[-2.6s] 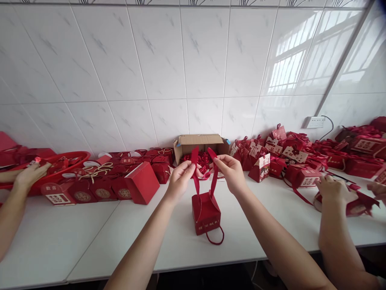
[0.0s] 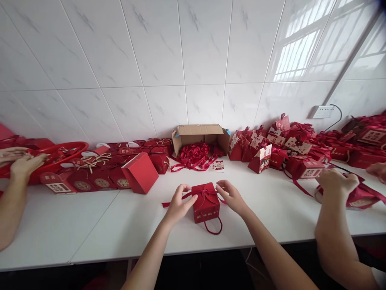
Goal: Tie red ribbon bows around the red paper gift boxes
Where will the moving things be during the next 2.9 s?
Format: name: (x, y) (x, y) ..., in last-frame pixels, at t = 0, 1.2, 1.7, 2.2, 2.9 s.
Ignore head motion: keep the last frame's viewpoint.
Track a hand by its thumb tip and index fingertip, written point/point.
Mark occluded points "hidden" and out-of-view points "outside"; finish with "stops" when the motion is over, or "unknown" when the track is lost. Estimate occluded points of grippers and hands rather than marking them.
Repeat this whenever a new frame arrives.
left hand: (191, 195)/(188, 191) (205, 196)/(205, 188) (197, 189)/(191, 196) (196, 187)/(187, 198) (199, 192)/(193, 186)
right hand: (219, 187)/(219, 185) (209, 199)/(204, 187) (217, 188)/(217, 186) (218, 190)/(221, 189) (224, 188)/(229, 200)

